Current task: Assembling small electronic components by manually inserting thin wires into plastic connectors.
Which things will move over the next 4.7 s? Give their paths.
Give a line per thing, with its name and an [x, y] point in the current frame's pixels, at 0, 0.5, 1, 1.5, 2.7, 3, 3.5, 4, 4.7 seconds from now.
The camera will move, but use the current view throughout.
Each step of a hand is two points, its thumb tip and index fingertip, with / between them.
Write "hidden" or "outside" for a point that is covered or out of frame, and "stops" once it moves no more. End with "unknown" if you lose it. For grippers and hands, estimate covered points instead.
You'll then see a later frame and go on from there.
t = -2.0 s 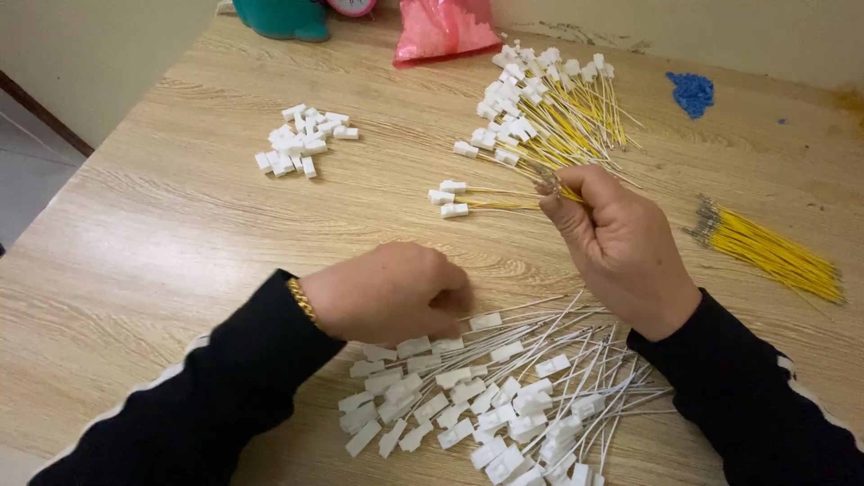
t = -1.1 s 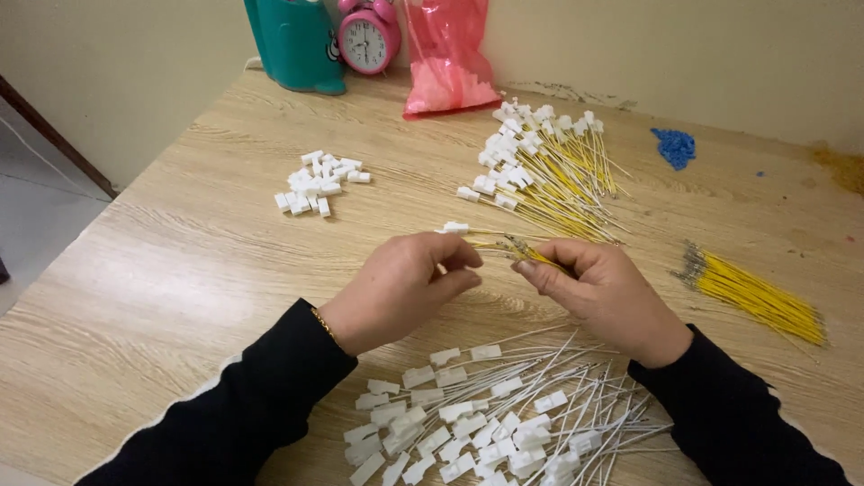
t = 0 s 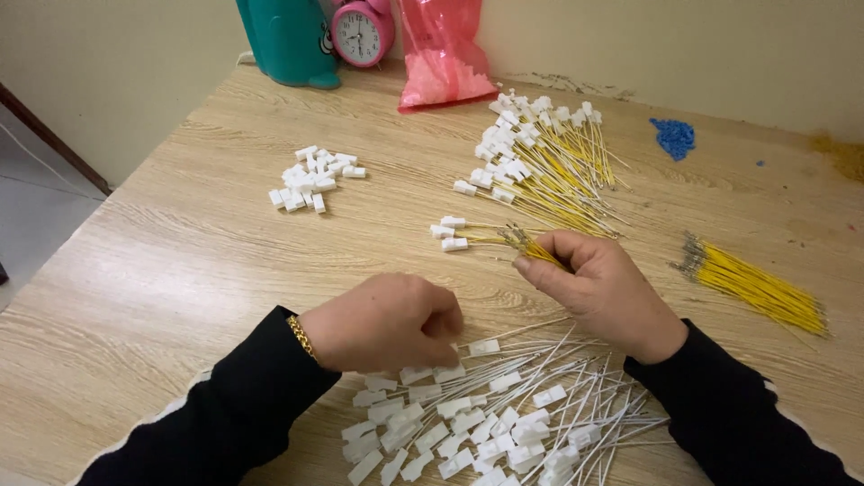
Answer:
small bunch of yellow wires: [535, 248] [535, 251] [534, 254] [530, 259] [565, 222] [574, 215] [542, 241] [540, 258] [533, 257]
white connector with wire: [445, 351] [444, 323] [474, 274] [481, 274] [487, 255] [476, 250] [457, 241] hidden hidden
left hand: [455, 357]/[451, 341] [439, 329]/[441, 322] [468, 269]/[479, 263] [477, 264]/[486, 263] [489, 249]/[490, 245] [491, 276]/[487, 246] [490, 341]/[497, 343] [505, 274]/[504, 272] [491, 269]/[495, 269]
right hand: [520, 265]/[518, 269] [519, 269]/[517, 277] [521, 276]/[518, 279] [518, 278]/[515, 278] [556, 236]/[547, 235] [559, 230]/[546, 222] [525, 256]/[534, 272] [514, 279]/[510, 274] [522, 274]/[515, 272]

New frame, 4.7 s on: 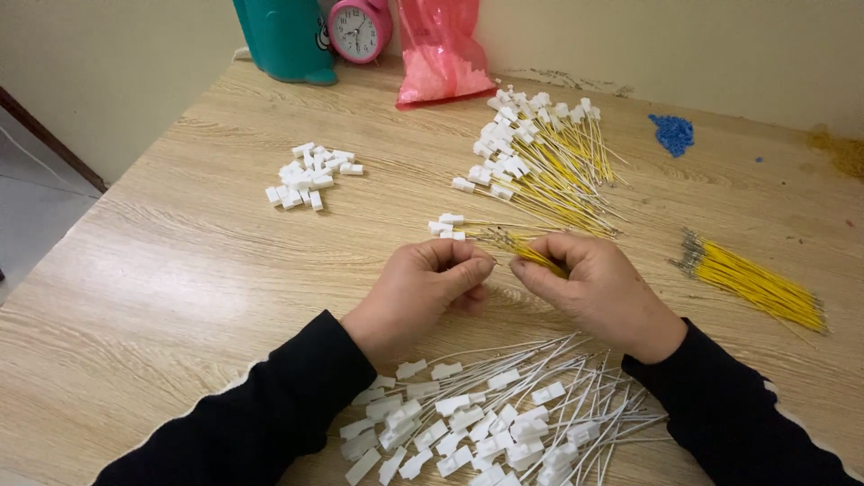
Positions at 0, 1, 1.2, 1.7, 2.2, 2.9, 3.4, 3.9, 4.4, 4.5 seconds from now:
small bunch of yellow wires: [529, 252] [528, 256] [526, 257] [523, 264] [522, 267] [519, 258] [555, 212] [522, 239] [515, 256] [515, 257]
white connector with wire: hidden [483, 267] [483, 264] [487, 270] [490, 273] [495, 265] [459, 239] [459, 239] hidden hidden
left hand: [487, 264]/[491, 265] [476, 255]/[487, 252] [475, 256]/[487, 251] [479, 260]/[487, 255] [482, 260]/[490, 258] [488, 255]/[490, 255] [436, 355]/[434, 334] [434, 306]/[430, 303] [478, 258]/[479, 261] [479, 258]/[480, 261]
right hand: [518, 270]/[512, 268] [523, 271]/[515, 267] [522, 267]/[516, 268] [521, 273]/[517, 269] [522, 276]/[517, 274] [521, 271]/[515, 269] [551, 225]/[549, 227] [523, 245]/[524, 268] [513, 261]/[505, 264] [510, 262]/[501, 264]

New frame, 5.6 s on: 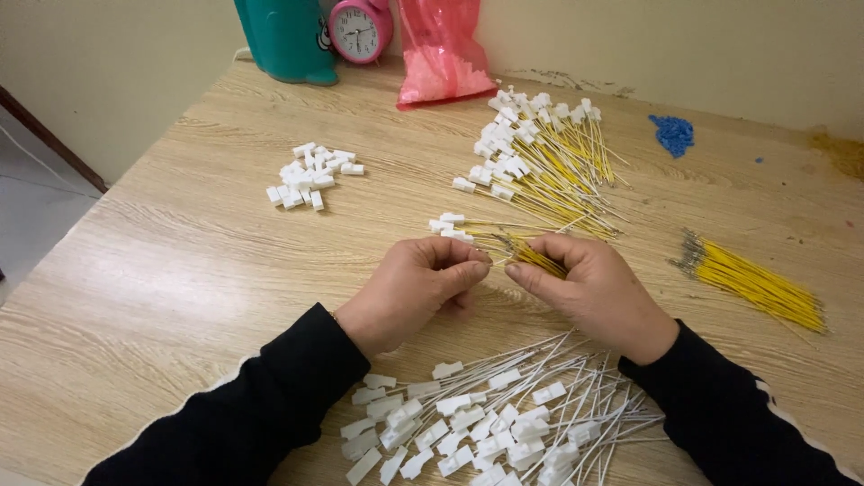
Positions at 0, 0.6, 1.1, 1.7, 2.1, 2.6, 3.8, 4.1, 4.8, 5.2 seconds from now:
small bunch of yellow wires: [529, 254] [536, 253] [534, 256] [531, 257] [532, 260] [527, 265] [555, 214] [515, 255] [517, 257] [520, 264]
white connector with wire: hidden [466, 268] [470, 267] [476, 271] [480, 271] [488, 276] [452, 275] [452, 275] hidden hidden
left hand: [485, 269]/[485, 267] [467, 275]/[480, 252] [465, 271]/[482, 251] [468, 272]/[487, 247] [475, 274]/[487, 247] [484, 279]/[494, 250] [469, 373]/[451, 367] [469, 362]/[455, 365] [479, 274]/[478, 269] [483, 277]/[483, 278]
right hand: [509, 265]/[507, 266] [518, 271]/[512, 268] [519, 268]/[517, 258] [516, 268]/[514, 260] [517, 271]/[515, 263] [516, 279]/[510, 272] [550, 229]/[549, 248] [516, 262]/[509, 281] [509, 261]/[503, 272] [507, 273]/[498, 277]

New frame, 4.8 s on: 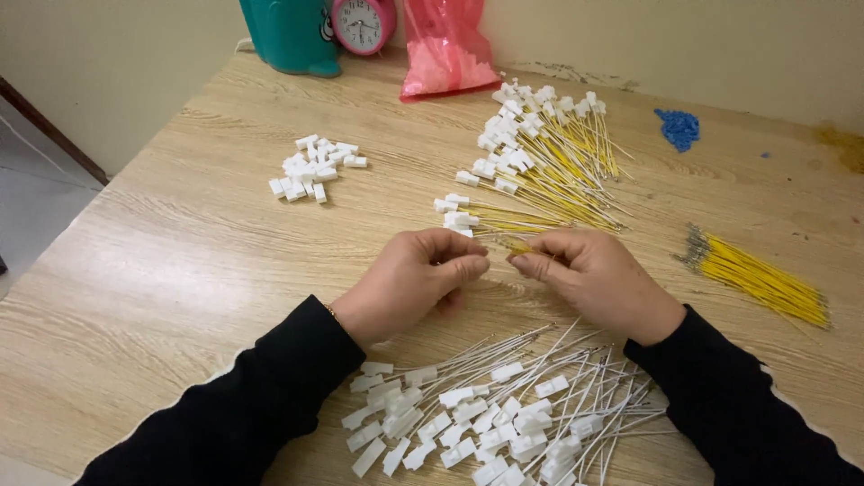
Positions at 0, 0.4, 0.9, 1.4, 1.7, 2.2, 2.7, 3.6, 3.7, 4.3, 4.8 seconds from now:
small bunch of yellow wires: [521, 248] [524, 255] [532, 254] [534, 253] [534, 253] [534, 251] [532, 251] [519, 258] [518, 259] [544, 223] [518, 243]
left hand: [483, 265]/[482, 260] [486, 268]/[487, 269] [473, 256]/[490, 252] [474, 253]/[489, 239] [474, 250]/[486, 237] [474, 248]/[485, 236] [476, 251]/[484, 237] [486, 257]/[490, 247] [490, 258]/[493, 248] [481, 237]/[478, 219] [485, 237]/[489, 238]
right hand: [513, 252]/[506, 263] [510, 264]/[501, 268] [515, 265]/[511, 271] [517, 268]/[513, 270] [518, 269]/[514, 267] [522, 265]/[515, 262] [518, 262]/[511, 260] [508, 269]/[503, 268] [504, 270]/[501, 267] [541, 229]/[526, 235] [519, 241]/[503, 248]

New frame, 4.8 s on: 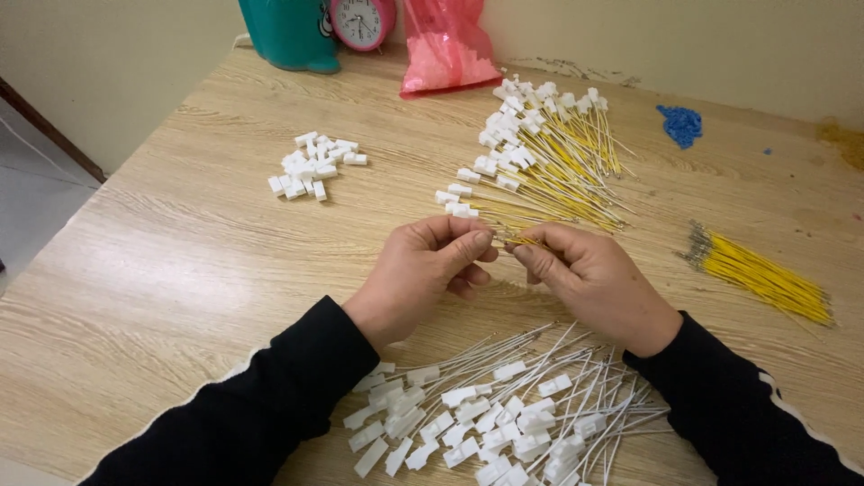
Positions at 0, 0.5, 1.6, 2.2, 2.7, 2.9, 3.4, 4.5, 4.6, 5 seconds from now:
small bunch of yellow wires: [520, 240] [518, 245] [517, 250] [522, 263] [567, 284] [567, 244] [529, 215] [554, 246] stops
white connector with wire: hidden hidden hidden hidden [477, 317] [477, 315] [488, 268] [496, 245] stops
left hand: [487, 234]/[491, 235] [491, 245]/[491, 244] [363, 394]/[376, 359] [460, 321]/[456, 318] [471, 326]/[477, 315] [474, 322]/[478, 310] [485, 279]/[494, 263] [489, 231]/[503, 236] stops
right hand: [521, 238]/[505, 245] [518, 239]/[516, 272] [514, 267]/[518, 286] [515, 276]/[511, 282] [560, 296]/[561, 294] [559, 259]/[567, 260] [515, 228]/[512, 224] [548, 259]/[541, 250] [548, 258]/[539, 252] [538, 261]/[535, 255]

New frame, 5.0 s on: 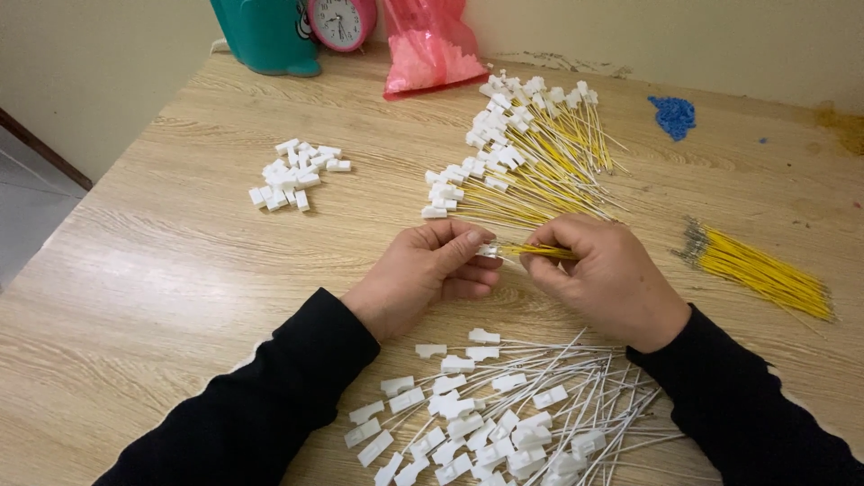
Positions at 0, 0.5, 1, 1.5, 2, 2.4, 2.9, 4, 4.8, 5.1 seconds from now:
small bunch of yellow wires: [536, 250] [531, 249] [522, 247] [577, 182] [541, 211] [536, 219] [529, 241] [548, 237] stops
white connector with wire: [483, 336] [483, 336] [483, 336] [483, 336] [490, 335] [499, 346] hidden [499, 263] [489, 254] [487, 252]
left hand: [479, 234]/[491, 243] [484, 237]/[489, 245] [486, 238]/[485, 249] [469, 224]/[468, 209] [486, 345]/[488, 333] [485, 347]/[501, 334] [499, 256]/[494, 242] [494, 254]/[500, 246] [478, 247]/[490, 236] [478, 248]/[487, 231]
right hand: [526, 262]/[522, 256] [524, 258]/[519, 250] [512, 257]/[508, 251] [575, 196]/[563, 190] [534, 223]/[537, 241] [529, 231]/[536, 254] [521, 247]/[511, 251] [520, 249]/[517, 250] [532, 256]/[527, 252] [534, 257]/[526, 249]

